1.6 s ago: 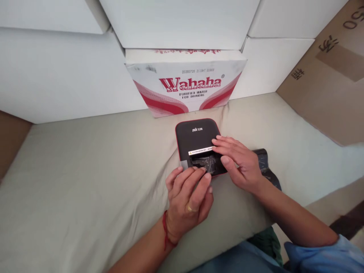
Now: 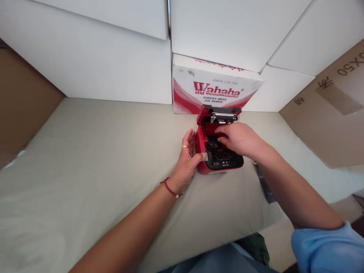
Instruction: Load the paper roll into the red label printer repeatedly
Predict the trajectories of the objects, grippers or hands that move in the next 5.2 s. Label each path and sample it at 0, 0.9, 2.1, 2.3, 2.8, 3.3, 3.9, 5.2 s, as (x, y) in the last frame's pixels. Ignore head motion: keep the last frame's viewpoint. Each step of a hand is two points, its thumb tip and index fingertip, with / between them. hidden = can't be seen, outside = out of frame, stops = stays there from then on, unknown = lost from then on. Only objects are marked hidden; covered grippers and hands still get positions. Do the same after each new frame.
black paper roll with white core: (217, 143) (224, 189) stops
black paper roll with white core: (264, 180) (264, 180) (220, 136) (214, 136) (215, 139) stops
left hand: (206, 152)/(192, 129) (205, 152)/(193, 129) (206, 153)/(198, 132) (207, 153)/(199, 132) (206, 153)/(199, 132) (204, 151)/(197, 135) (215, 172)/(232, 168) (202, 153)/(190, 125)
right hand: (221, 139)/(214, 138) (249, 158)/(244, 157) (222, 138)/(217, 136) (218, 137)/(213, 134) (213, 139)/(207, 134) (225, 185)/(222, 161) (249, 128)/(248, 106) (229, 183)/(219, 166)

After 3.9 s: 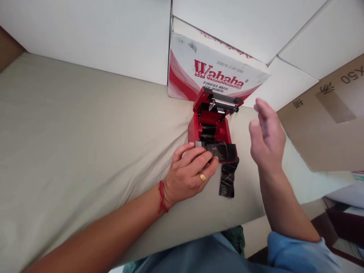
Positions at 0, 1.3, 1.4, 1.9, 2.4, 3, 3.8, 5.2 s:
black paper roll with white core: (229, 174) (229, 174) (229, 174) (229, 174) (229, 174) (229, 174) hidden (218, 149)
black paper roll with white core: (208, 132) (208, 132) (208, 132) (208, 132) (210, 132) (248, 162) (251, 161) (251, 161)
left hand: (207, 165)/(225, 163) (195, 144)/(185, 111) (197, 145)/(184, 111) (200, 146)/(189, 118) (199, 146)/(191, 122) (199, 145)/(191, 122) (199, 145)/(192, 124) (197, 143)/(191, 125)
right hand: (249, 123)/(253, 99) (220, 178)/(212, 159) (221, 177)/(212, 159) (230, 142)/(220, 139) (213, 134)/(210, 127) (250, 159)/(248, 156) unknown

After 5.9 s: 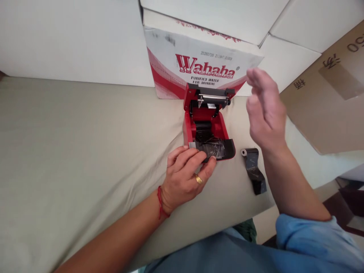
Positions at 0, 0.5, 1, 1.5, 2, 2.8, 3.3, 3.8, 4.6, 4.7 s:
red label printer with black lid: (208, 127) (207, 133) (208, 134) (210, 136) (209, 132) (209, 131) (208, 134) (209, 132) (207, 128) (207, 128)
black paper roll with white core: (204, 129) (204, 129) (204, 129) (204, 129) (204, 129) (248, 140) (229, 167) stops
black paper roll with white core: (250, 154) (250, 154) (250, 154) (250, 154) (250, 154) (250, 154) (251, 154) (279, 167) (204, 128) (204, 128)
left hand: (203, 161)/(216, 162) (202, 163)/(217, 162) (178, 137)/(176, 127) (193, 142)/(178, 107) (196, 145)/(184, 110) (196, 144)/(189, 112) (196, 144)/(188, 114) (195, 144)/(187, 114) (204, 168)/(213, 156) (203, 167)/(213, 155)
right hand: (248, 103)/(243, 71) (224, 134)/(211, 129) (221, 160)/(209, 149) (224, 171)/(215, 153) (227, 132)/(215, 128) (248, 141)/(247, 143) (253, 153)/(249, 150) (246, 155)/(242, 140) (210, 125)/(204, 122) (209, 125)/(204, 121)

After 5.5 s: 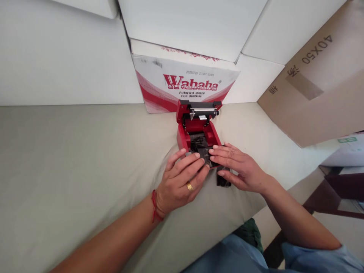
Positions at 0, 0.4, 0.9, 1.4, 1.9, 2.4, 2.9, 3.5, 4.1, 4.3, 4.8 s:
red label printer with black lid: (199, 136) (199, 136) (199, 136) (201, 140) (201, 144) (201, 142) (199, 140) (199, 142) (200, 140) (201, 141) (199, 138)
black paper roll with white core: (224, 177) (224, 177) (224, 177) (224, 177) (224, 177) (224, 177) (224, 177) (224, 177) (224, 177) (224, 177) (228, 162)
black paper roll with white core: (198, 142) (198, 142) (198, 142) (198, 142) (198, 142) (198, 142) (198, 142) (197, 141) (252, 160) (243, 168) (243, 168)
left hand: (199, 173)/(212, 171) (199, 173)/(210, 170) (198, 171)/(211, 168) (196, 169)/(209, 172) (194, 170)/(208, 171) (185, 157)/(172, 130) (190, 156)/(173, 126) (190, 155)/(179, 129) (189, 153)/(179, 128) (188, 152)/(178, 129) (179, 146)/(175, 131)
right hand: (217, 173)/(205, 161) (237, 133)/(233, 139) (217, 86)/(211, 81) (231, 129)/(209, 130) (224, 142)/(208, 143) (218, 167)/(206, 158) (219, 167)/(208, 157) (203, 139)/(200, 137) (254, 159)/(248, 156) (244, 153)/(239, 153) (230, 162)/(223, 159)

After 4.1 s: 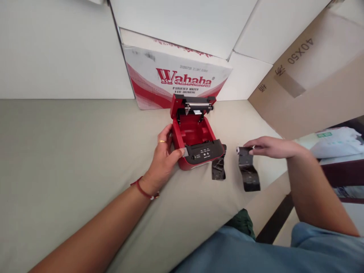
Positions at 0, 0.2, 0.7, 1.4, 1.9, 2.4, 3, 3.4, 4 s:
black paper roll with white core: (220, 162) (220, 162) (222, 155) (193, 131) (192, 134) (218, 171) stops
black paper roll with white core: (245, 151) (238, 158) stops
left hand: (184, 148)/(173, 123) (183, 147)/(172, 125) (175, 141)/(169, 126) (181, 158)/(181, 140) (195, 167)/(207, 156) (195, 167)/(205, 159) (197, 163)/(210, 158) (195, 164)/(209, 158) (186, 157)/(186, 135)
right hand: (246, 153)/(240, 150) (237, 148)/(232, 147) (224, 156)/(218, 153) (195, 133)/(189, 129) (194, 130)/(187, 129) (216, 162)/(205, 153) (216, 79)/(200, 83) (215, 131)/(199, 130) (214, 160)/(200, 151)

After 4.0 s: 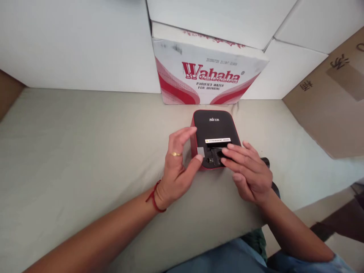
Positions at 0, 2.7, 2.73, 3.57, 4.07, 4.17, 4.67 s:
red label printer with black lid: (216, 139) (216, 135) (216, 134) (214, 134) stops
black paper roll with white core: (265, 164) (284, 186) (289, 184) (214, 129) (208, 134) stops
left hand: (200, 157)/(203, 134) (200, 147)/(193, 119) stops
right hand: (231, 166)/(216, 153) (280, 189)/(270, 183) (287, 190)/(273, 185) (215, 130)/(207, 121) (225, 177)/(211, 157) (224, 178)/(212, 156) (258, 128)/(261, 94)

